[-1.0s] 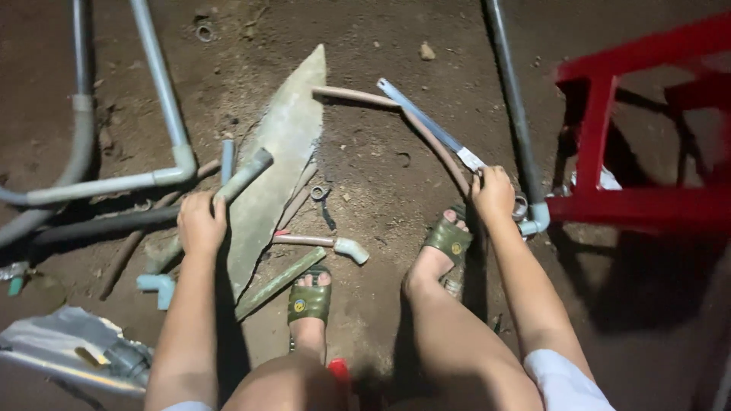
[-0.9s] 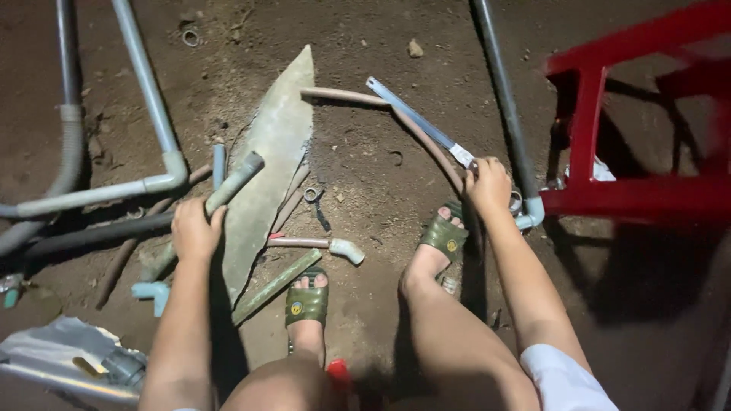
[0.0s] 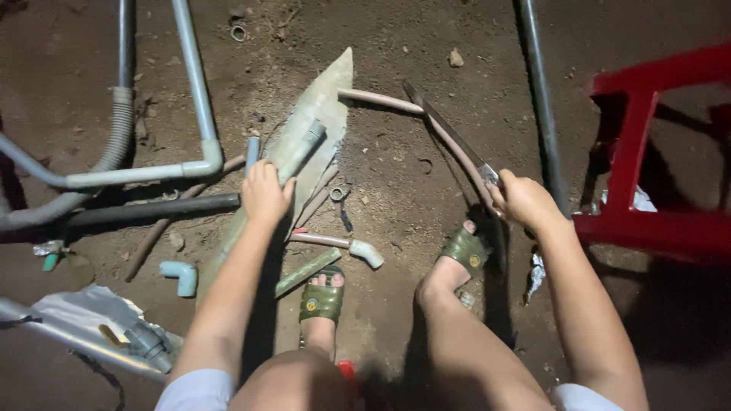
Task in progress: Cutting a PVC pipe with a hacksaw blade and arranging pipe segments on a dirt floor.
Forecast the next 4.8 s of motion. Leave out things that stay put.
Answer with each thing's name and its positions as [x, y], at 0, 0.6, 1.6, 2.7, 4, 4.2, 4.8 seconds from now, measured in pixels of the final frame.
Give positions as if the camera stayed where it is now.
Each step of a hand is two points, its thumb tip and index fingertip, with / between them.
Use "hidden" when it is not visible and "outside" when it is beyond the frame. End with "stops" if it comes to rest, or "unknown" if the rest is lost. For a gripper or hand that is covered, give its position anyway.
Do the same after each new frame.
hacksaw blade: [450, 131] [332, 125] [303, 127] [315, 131] [317, 138] [317, 138] [324, 134]
left hand: [294, 182]/[275, 173] [293, 172]/[274, 152] [291, 174]/[276, 151] [293, 172]/[279, 150] [312, 164]/[293, 140] [312, 163]/[293, 141] [310, 153]/[292, 135]
right hand: [494, 190]/[505, 189] [370, 158]/[377, 159] [334, 157]/[341, 160] [362, 178]/[370, 182] stops

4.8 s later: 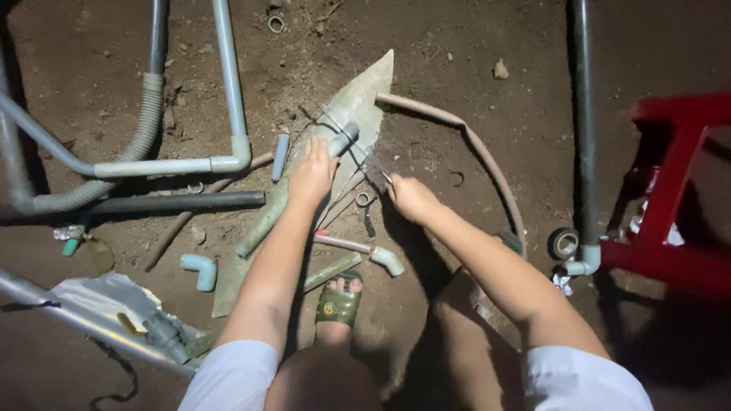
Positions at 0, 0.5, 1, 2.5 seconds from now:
hacksaw blade: [353, 143] [344, 138] [372, 163] [377, 164]
right hand: [391, 190]/[398, 194] [385, 182]/[392, 186] [416, 206]/[423, 210] [422, 208]/[428, 212]

